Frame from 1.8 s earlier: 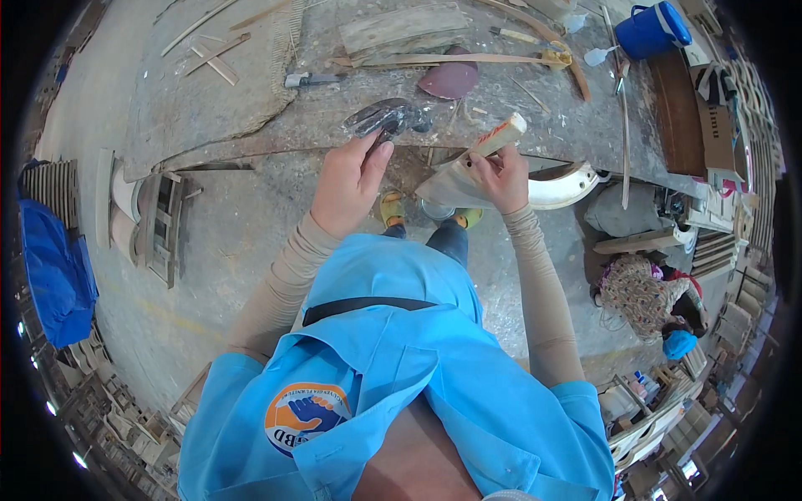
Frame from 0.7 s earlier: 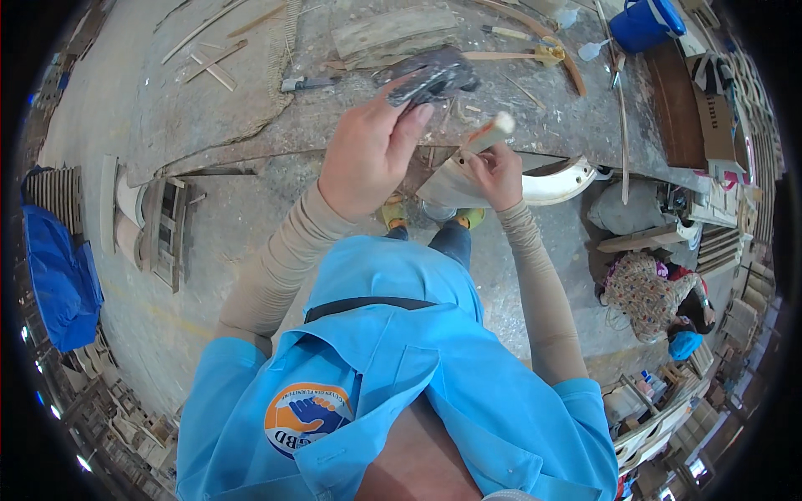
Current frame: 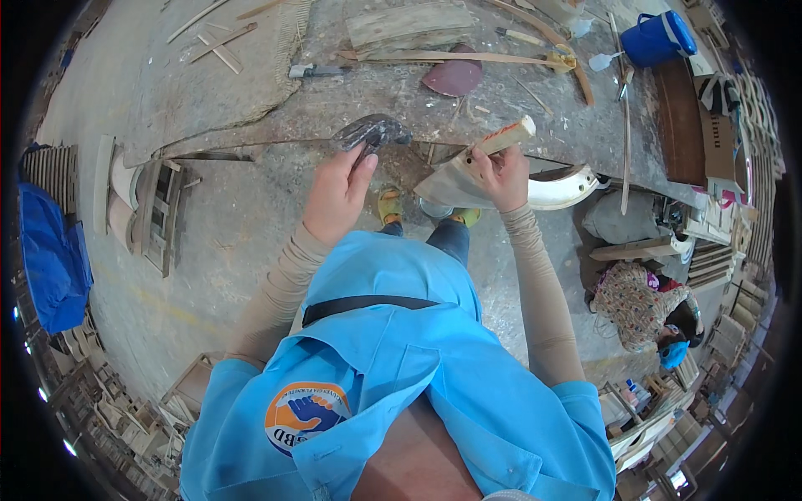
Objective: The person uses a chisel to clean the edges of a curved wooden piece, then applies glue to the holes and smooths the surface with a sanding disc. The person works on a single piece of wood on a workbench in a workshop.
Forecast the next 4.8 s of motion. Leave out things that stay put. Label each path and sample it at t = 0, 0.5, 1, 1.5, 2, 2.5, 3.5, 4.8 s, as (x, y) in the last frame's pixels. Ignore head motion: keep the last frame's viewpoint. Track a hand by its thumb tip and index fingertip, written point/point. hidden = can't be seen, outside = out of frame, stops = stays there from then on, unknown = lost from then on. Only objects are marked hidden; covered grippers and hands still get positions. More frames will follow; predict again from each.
claw hammer: (372, 134) (384, 136) (418, 126) (479, 100) (365, 134) (371, 147) (380, 152) (404, 133)
wooden-handled chisel with red lettering: (505, 138) (499, 137) (489, 139) (483, 140) (522, 135) (526, 138) (505, 141) (493, 144)
left hand: (373, 159)/(368, 144) (382, 159)/(378, 145) (418, 151)/(417, 127) (468, 129)/(468, 108) (366, 159)/(362, 146) (371, 171)/(362, 157) (381, 174)/(372, 163) (408, 154)/(403, 138)
right hand: (475, 151)/(487, 140) (471, 152)/(484, 140) (466, 157)/(480, 140) (465, 157)/(476, 134) (490, 145)/(501, 135) (491, 146)/(504, 130) (477, 152)/(486, 139) (471, 159)/(480, 144)

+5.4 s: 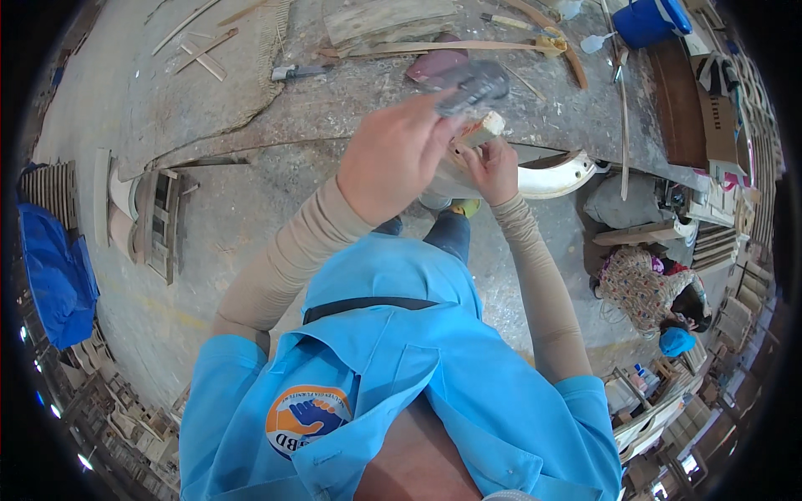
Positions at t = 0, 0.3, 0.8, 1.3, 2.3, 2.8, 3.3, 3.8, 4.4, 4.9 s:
claw hammer: (469, 90) (381, 98) (361, 121) (375, 119) (400, 87) (375, 116) (396, 119) (477, 107) (368, 112) (414, 129)
wooden-handled chisel with red lettering: (480, 132) (492, 124) (495, 123) (491, 124) (495, 119) (492, 121) (483, 124) (475, 134) (554, 130) (563, 148)
left hand: (454, 122)/(452, 101) (385, 127)/(380, 111) (365, 144)/(359, 130) (378, 142)/(371, 126) (409, 116)/(404, 101) (380, 140)/(379, 135) (397, 144)/(397, 128) (460, 132)/(469, 99) (388, 126)/(390, 124) (438, 150)/(428, 142)
right hand: (459, 148)/(468, 130) (465, 141)/(475, 124) (467, 139)/(475, 125) (462, 142)/(473, 130) (466, 137)/(474, 120) (464, 137)/(473, 122) (459, 143)/(467, 124) (456, 146)/(464, 123) (527, 126)/(528, 118) (543, 149)/(542, 138)

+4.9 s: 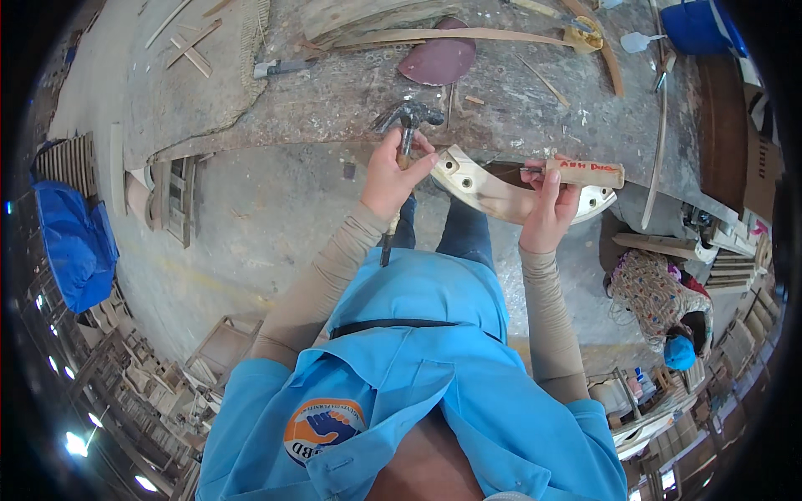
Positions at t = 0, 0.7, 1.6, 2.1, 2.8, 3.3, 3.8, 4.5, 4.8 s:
claw hammer: (407, 132) (408, 132) (416, 123) (419, 122) (428, 121) (389, 116) (397, 139) (414, 181) (411, 185)
wooden-handled chisel with red lettering: (580, 172) (572, 175) (565, 162) (565, 161) (549, 153) (509, 133) (516, 125) (517, 197) (516, 198)
left hand: (433, 157)/(423, 147) (432, 159)/(425, 140) (437, 153)/(433, 129) (442, 158)/(437, 131) (444, 153)/(440, 134) (402, 132)/(409, 118) (403, 162)/(408, 151) (415, 204)/(423, 180) (420, 213)/(422, 180)
right hand: (555, 169)/(557, 154) (540, 174)/(546, 154) (531, 163)/(538, 147) (533, 160)/(540, 146) (514, 157)/(520, 143) (471, 148)/(482, 132) (488, 143)/(487, 131) (486, 205)/(491, 187) (485, 206)/(492, 185)

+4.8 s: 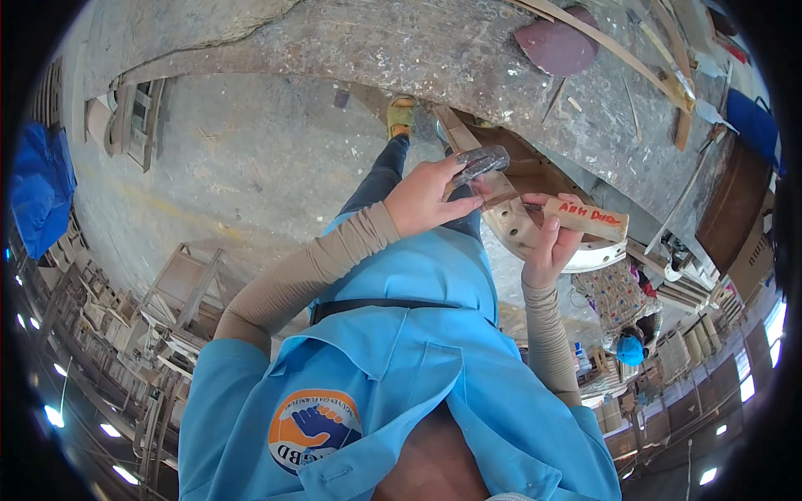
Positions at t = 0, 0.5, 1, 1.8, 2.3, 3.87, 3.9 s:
claw hammer: (475, 167) (479, 161) (502, 133) (492, 126) (472, 119) (599, 227) (602, 221)
wooden-handled chisel with red lettering: (581, 218) (583, 219) (598, 209) (568, 188) (559, 186) (570, 173) (569, 174)
left hand: (480, 202)/(488, 164) (480, 195)/(489, 159) (501, 184)/(495, 151) (493, 164)/(489, 141) (477, 148)/(474, 140) (553, 247)/(599, 222) (554, 242)/(597, 213)
right hand: (550, 216)/(558, 193) (553, 211)/(565, 187) (573, 199)/(582, 180) (530, 190)/(541, 179) (522, 191)/(534, 179) (531, 168)/(546, 148) (530, 168)/(545, 148)

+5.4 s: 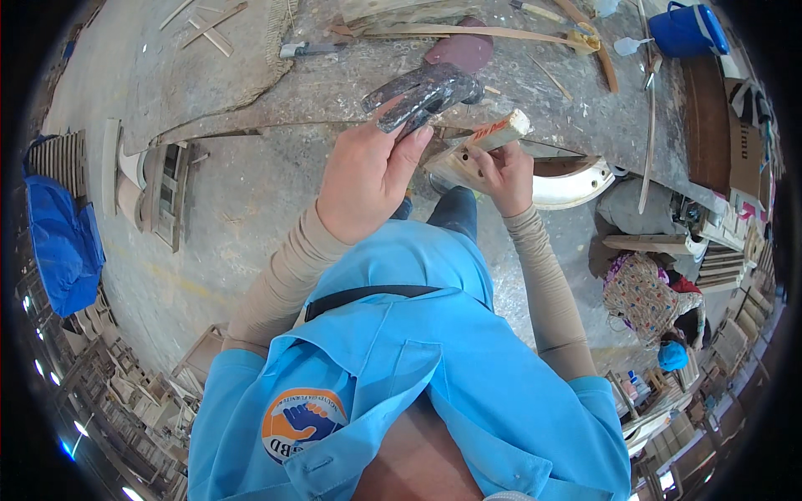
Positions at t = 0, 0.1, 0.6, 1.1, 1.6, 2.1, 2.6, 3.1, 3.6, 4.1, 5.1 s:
claw hammer: (422, 99) (424, 99) (437, 100) (437, 102) (474, 111) (437, 94) (412, 113) (416, 115) (445, 120) (420, 88) (431, 129)
wooden-handled chisel with red lettering: (497, 133) (498, 133) (496, 134) (495, 134) (488, 137) (492, 135) (495, 132) (492, 133) (486, 139) (507, 133) (577, 151)
left hand: (424, 133)/(424, 110) (426, 135)/(426, 110) (437, 135)/(439, 104) (437, 136)/(438, 104) (458, 151)/(461, 113) (441, 133)/(440, 105) (416, 148)/(412, 119) (420, 149)/(418, 119) (437, 153)/(435, 127) (432, 129)/(431, 102) (443, 158)/(436, 142)
right hand: (471, 150)/(476, 142) (470, 151)/(477, 141) (469, 153)/(476, 136) (468, 154)/(475, 137) (467, 158)/(473, 131) (468, 155)/(472, 134) (472, 154)/(475, 137) (467, 153)/(473, 139) (467, 159)/(471, 134) (483, 147)/(486, 130) (555, 147)/(560, 130)

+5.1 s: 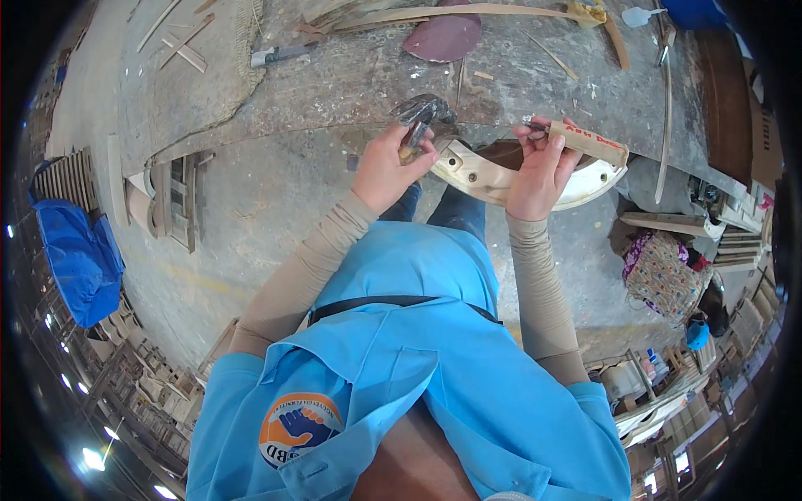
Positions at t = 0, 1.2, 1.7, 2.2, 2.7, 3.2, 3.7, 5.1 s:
claw hammer: (419, 125) (419, 110) (418, 114) (424, 113) (427, 114) (436, 104) (433, 104) (348, 53)
wooden-handled chisel with red lettering: (584, 142) (573, 131) (500, 119) (489, 119) (571, 125) (577, 127) (576, 124) (570, 65)
left hand: (433, 156)/(425, 138) (437, 145)/(427, 118) (430, 142)/(427, 120) (435, 146)/(430, 129) (439, 148)/(434, 125) (446, 149)/(440, 115) (449, 146)/(438, 117) (357, 56)/(355, 38)
right hand: (559, 137)/(564, 116) (542, 127)/(547, 109) (465, 141)/(477, 117) (459, 145)/(468, 121) (535, 123)/(540, 106) (549, 125)/(553, 108) (548, 122)/(551, 106) (556, 74)/(548, 66)

